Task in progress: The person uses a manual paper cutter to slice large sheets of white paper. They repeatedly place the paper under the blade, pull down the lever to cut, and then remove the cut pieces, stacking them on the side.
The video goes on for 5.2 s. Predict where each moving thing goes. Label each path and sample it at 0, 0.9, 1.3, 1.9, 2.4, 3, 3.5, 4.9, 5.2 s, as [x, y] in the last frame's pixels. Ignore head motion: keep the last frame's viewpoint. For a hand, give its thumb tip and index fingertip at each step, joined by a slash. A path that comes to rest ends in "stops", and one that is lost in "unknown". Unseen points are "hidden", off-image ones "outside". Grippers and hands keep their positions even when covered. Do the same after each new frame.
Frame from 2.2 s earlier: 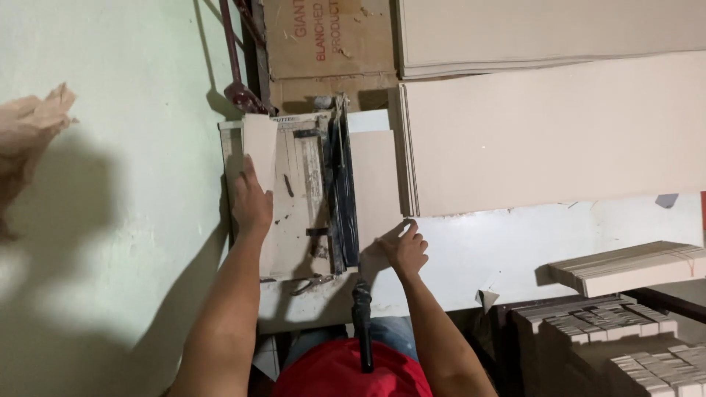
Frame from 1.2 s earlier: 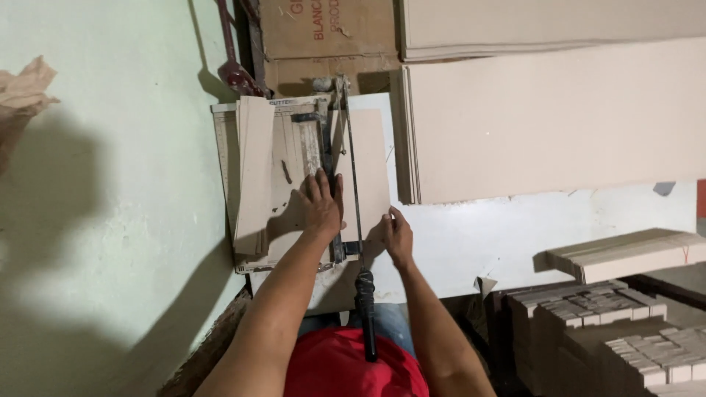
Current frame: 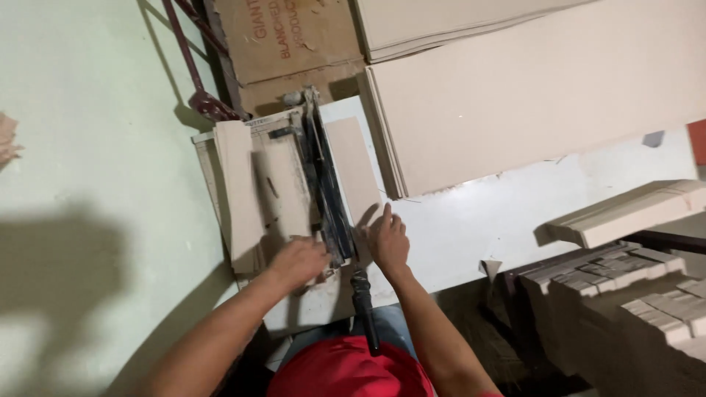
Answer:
short piece of off-white paper: [353, 171] [336, 186] [342, 182] [349, 179] [340, 176] [330, 188] [328, 183] [329, 201] [290, 238]
narrow off-white paper strip: [285, 198] [234, 185] [234, 185] [234, 185] [234, 185] hidden hidden hidden hidden
narrow off-white paper strip: hidden hidden hidden [330, 186] [270, 212] [245, 194] stops
left hand: [323, 261]/[322, 263] [337, 233]/[323, 200] [338, 236]/[320, 188] [342, 230]/[343, 205] [274, 248]/[276, 251] [290, 233]/[284, 235] [330, 226]/[322, 187] [341, 246]/[340, 245] [312, 275]/[318, 270]
right hand: [366, 231]/[387, 209] [359, 214]/[361, 209] [347, 284]/[367, 247] [348, 277]/[358, 261] [355, 214]/[370, 206] [344, 211]/[347, 209] [344, 211]/[338, 199] [380, 308]/[390, 279] [430, 313]/[438, 300]

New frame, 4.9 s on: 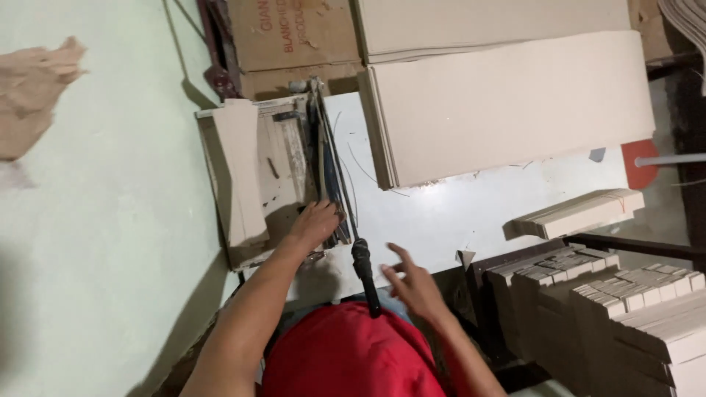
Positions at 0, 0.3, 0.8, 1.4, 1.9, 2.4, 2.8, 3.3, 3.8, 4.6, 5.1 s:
short piece of off-white paper: [327, 182] [296, 205] [245, 193] [242, 166] stops
left hand: [336, 224]/[335, 223] [317, 240]/[324, 234] [214, 163]/[214, 162] [274, 182]/[218, 157] [283, 184]/[246, 156] [447, 359]/[444, 319] [605, 348]/[593, 352] outside/[493, 382] [375, 331]/[386, 303] [416, 286]/[415, 287] [414, 176]/[391, 166]
right hand: [382, 269]/[388, 247] [418, 286]/[423, 278] [431, 296]/[433, 290] [436, 306]/[438, 302] [424, 363]/[426, 364] [528, 361]/[554, 388] [515, 349]/[517, 373] unknown

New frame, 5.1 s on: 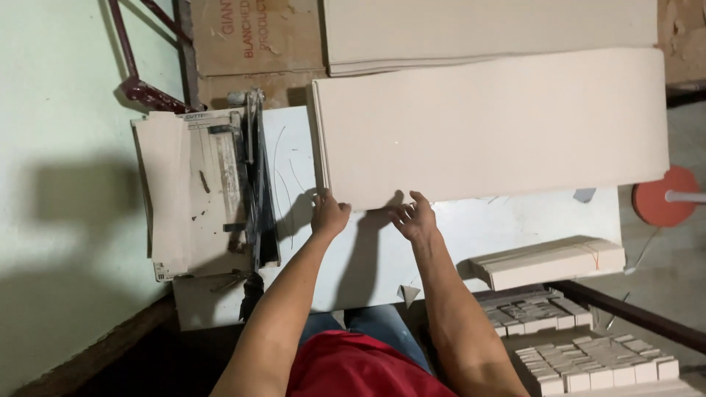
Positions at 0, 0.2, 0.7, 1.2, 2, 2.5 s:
large off-white paper sheet: [494, 129] [494, 128] [502, 128] [486, 173] [434, 181] [429, 169]
left hand: [346, 205]/[327, 190] [349, 206]/[328, 194] [359, 195]/[356, 198] [220, 293]/[225, 282] [220, 258]/[222, 243] [259, 233]/[247, 183]
right hand: [411, 193]/[412, 204] [409, 184]/[410, 193] [422, 192]/[408, 207] [393, 249]/[400, 257] [310, 243]/[310, 253] [314, 235]/[309, 243]

